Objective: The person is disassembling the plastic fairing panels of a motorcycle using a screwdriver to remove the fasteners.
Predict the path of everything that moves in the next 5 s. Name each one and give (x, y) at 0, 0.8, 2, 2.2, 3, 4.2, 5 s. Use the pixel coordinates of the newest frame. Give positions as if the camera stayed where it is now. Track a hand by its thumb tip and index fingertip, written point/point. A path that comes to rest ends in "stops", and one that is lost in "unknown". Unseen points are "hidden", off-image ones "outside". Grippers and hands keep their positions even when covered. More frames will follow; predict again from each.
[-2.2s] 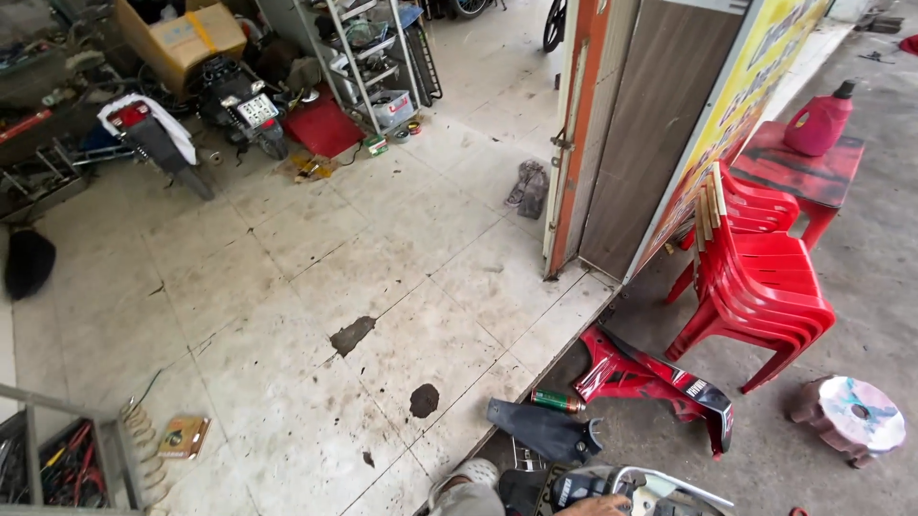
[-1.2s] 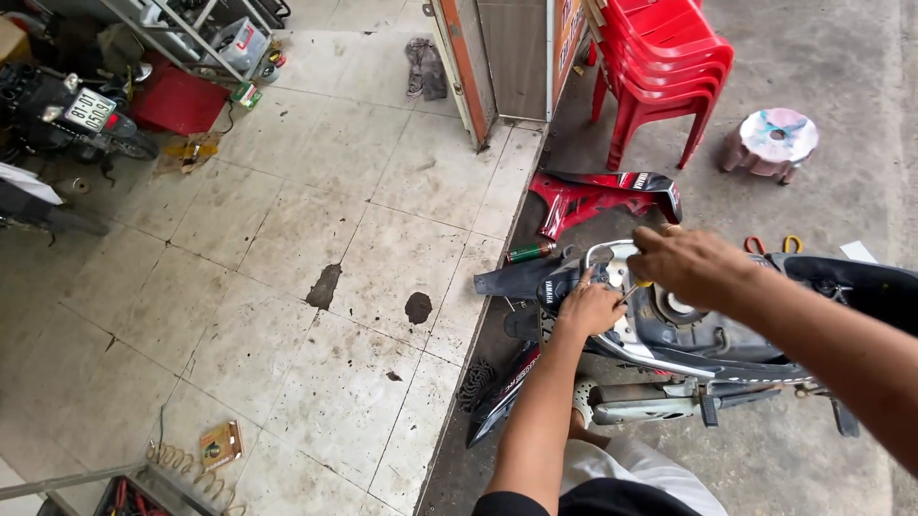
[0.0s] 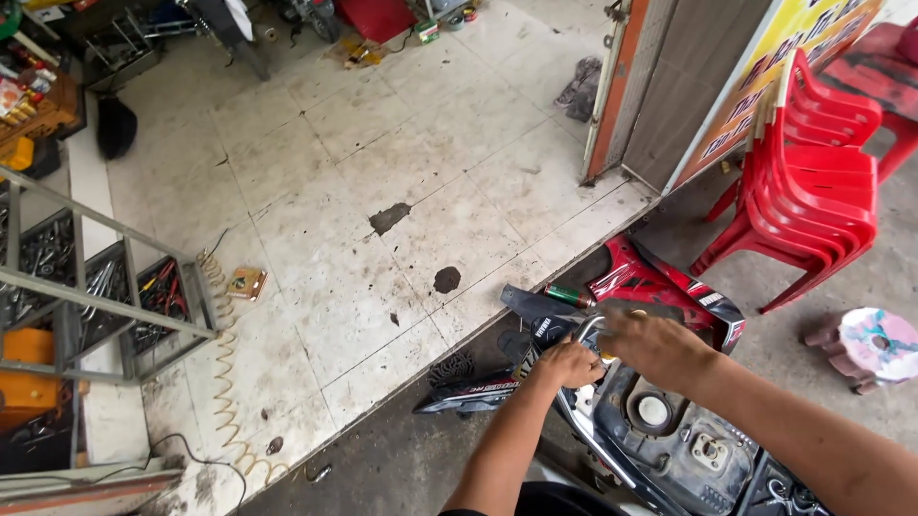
small black Yamaha tail cover: (554, 331) (554, 331) (554, 331) (560, 345) (560, 350) (593, 375) (554, 366)
left hand: (603, 368)/(584, 377) (604, 373)/(589, 379) (588, 346)/(588, 344) (544, 321)/(544, 332) (539, 324)/(525, 319) (554, 348)/(553, 348) (503, 334)/(505, 337)
right hand: (623, 361)/(625, 361) (644, 356)/(622, 349) unknown

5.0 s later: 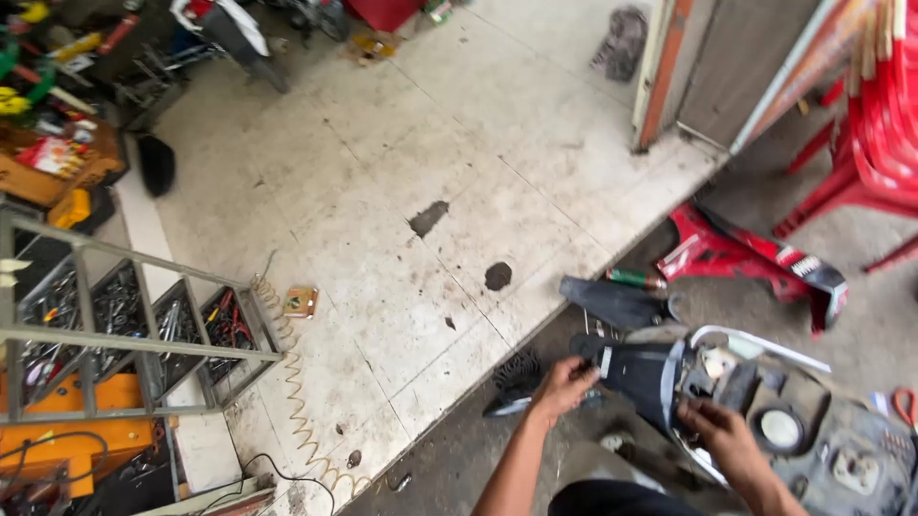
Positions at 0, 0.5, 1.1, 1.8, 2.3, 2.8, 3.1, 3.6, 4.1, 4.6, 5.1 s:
yellow and red handled screwdriver: hidden hidden hidden outside outside outside outside outside (617, 427) (603, 425) (600, 416)
small black Yamaha tail cover: (641, 376) (716, 333) (689, 303) (661, 272) (661, 272) (661, 272) hidden hidden hidden hidden hidden
left hand: (597, 369)/(598, 370) (560, 378)/(559, 370) (679, 391)/(677, 400) (659, 381)/(650, 376) (625, 377)/(618, 371) (646, 405)/(651, 405) (649, 403)/(654, 406) (657, 405)/(658, 396) (646, 427)/(651, 412) stops
right hand: (680, 409)/(675, 409) (750, 348)/(747, 349) (671, 411)/(675, 387) outside (701, 484)/(717, 459) outside outside outside (604, 437)/(610, 435) (607, 425)/(607, 419) (600, 419)/(606, 404)

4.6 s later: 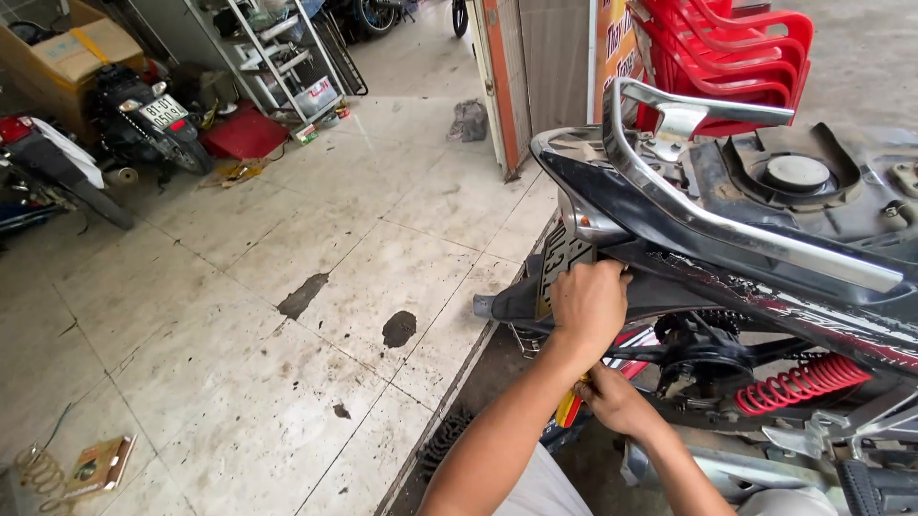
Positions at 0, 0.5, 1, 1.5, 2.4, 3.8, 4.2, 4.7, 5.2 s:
yellow and red handled screwdriver: (577, 397) (565, 378) (575, 376) (574, 378) hidden (578, 384) (589, 379) (589, 377) (698, 397)
left hand: (627, 275)/(618, 279) (631, 279)/(625, 268) (625, 281)/(623, 269) (626, 283)/(623, 274) (632, 280)/(621, 274) (626, 284)/(600, 266) (628, 276)/(616, 264) (624, 276)/(617, 264) (643, 297)/(641, 289)
right hand: (581, 386)/(578, 379) (565, 370)/(565, 349) (564, 367)/(570, 366) (564, 371)/(571, 370) (579, 346)/(580, 340) (578, 364)/(584, 362) (579, 366)/(587, 365) (578, 366)/(585, 365) (698, 389)/(692, 372)

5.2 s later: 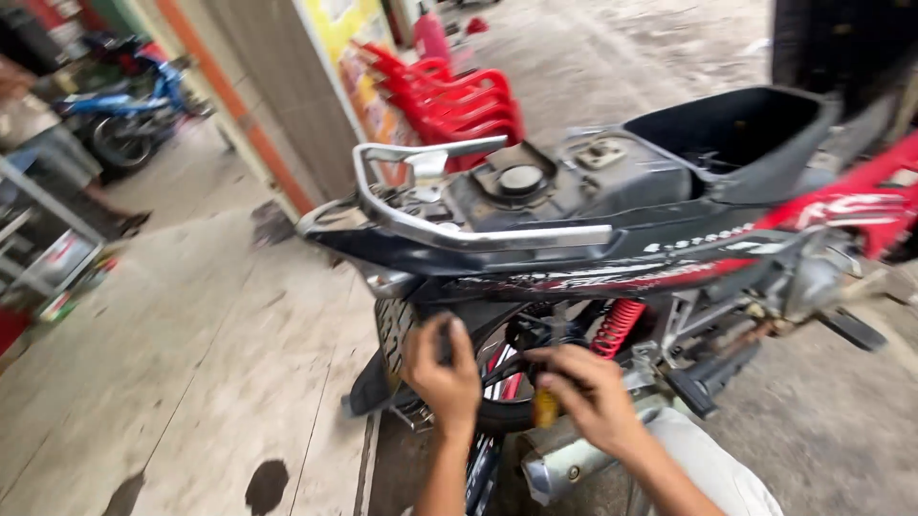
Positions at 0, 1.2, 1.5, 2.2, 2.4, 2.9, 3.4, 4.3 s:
yellow and red handled screwdriver: (548, 384) (805, 308) (808, 301) (830, 303) (842, 308) (835, 311) (808, 315) (833, 429)
left hand: (461, 322)/(458, 316) (717, 202)/(702, 182) (729, 203)/(708, 176) (720, 203)/(707, 180) (718, 198)/(716, 189) (712, 187)/(722, 181) (729, 197)/(733, 170) (708, 199)/(722, 185)
right hand: (542, 378)/(533, 366) (822, 354)/(800, 305) (841, 343)/(805, 299) (856, 313)/(792, 295) (858, 300)/(795, 303) (826, 279)/(768, 273) (797, 268)/(734, 269) (818, 417)/(807, 427)

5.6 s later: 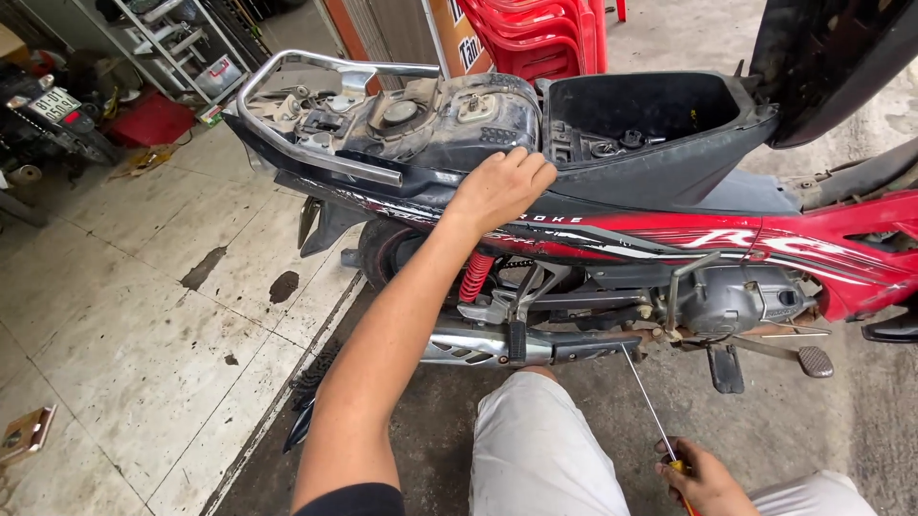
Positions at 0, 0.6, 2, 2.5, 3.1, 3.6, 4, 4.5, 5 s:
yellow and red handled screwdriver: (668, 447) (657, 436) (607, 322) (604, 327) (602, 331) (601, 334) (613, 334) (640, 354) (626, 383)
left hand: (530, 173)/(536, 180) (534, 168)/(536, 177) (547, 175)/(539, 194) (547, 169)/(535, 191) (555, 175)/(542, 197) (553, 173)/(543, 196) (567, 128)/(565, 143) (613, 143)/(612, 124) (616, 298)/(601, 282)
right hand: (658, 465)/(657, 454) (649, 456)/(649, 449) (598, 331)/(590, 309) (593, 337)/(585, 313) (591, 339)/(584, 317) (590, 340)/(582, 319) (600, 339)/(594, 318) (625, 359)/(619, 347) (623, 379)/(611, 376)

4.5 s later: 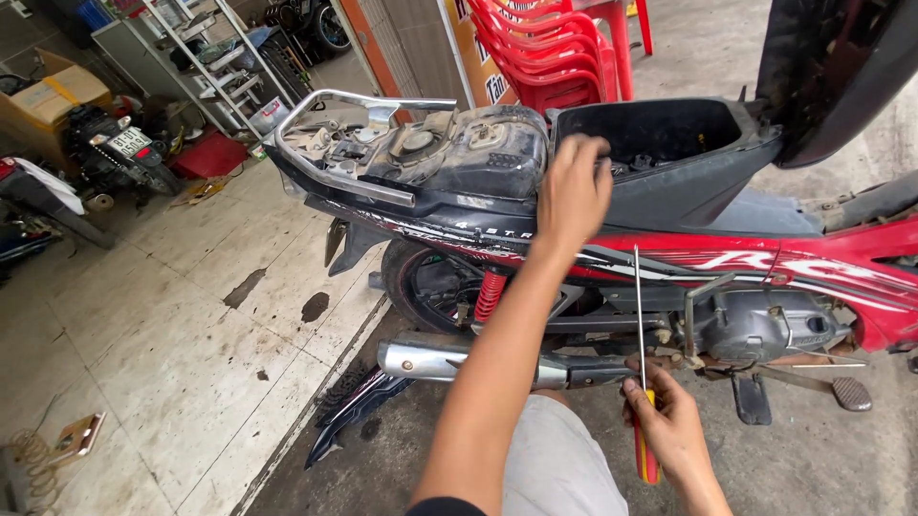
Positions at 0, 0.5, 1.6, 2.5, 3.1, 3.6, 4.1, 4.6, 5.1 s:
yellow and red handled screwdriver: (643, 380) (633, 411) (620, 391) (629, 407) (608, 401) (687, 423) (735, 334) (737, 319) (726, 333)
left hand: (603, 172)/(603, 154) (624, 324)/(611, 308) (613, 310)/(613, 301) (622, 319)/(617, 313) (617, 313)/(619, 309) (602, 309)/(615, 313) (617, 308)/(597, 298) (614, 304)/(609, 303) (608, 314)/(586, 301)
right hand: (627, 384)/(622, 373) (629, 407)/(618, 404) (610, 397)/(619, 382) (618, 388)/(618, 382) (600, 375)/(602, 379) (668, 405)/(671, 423) (738, 300)/(725, 305) (706, 283)/(712, 297) (692, 302)/(699, 312)

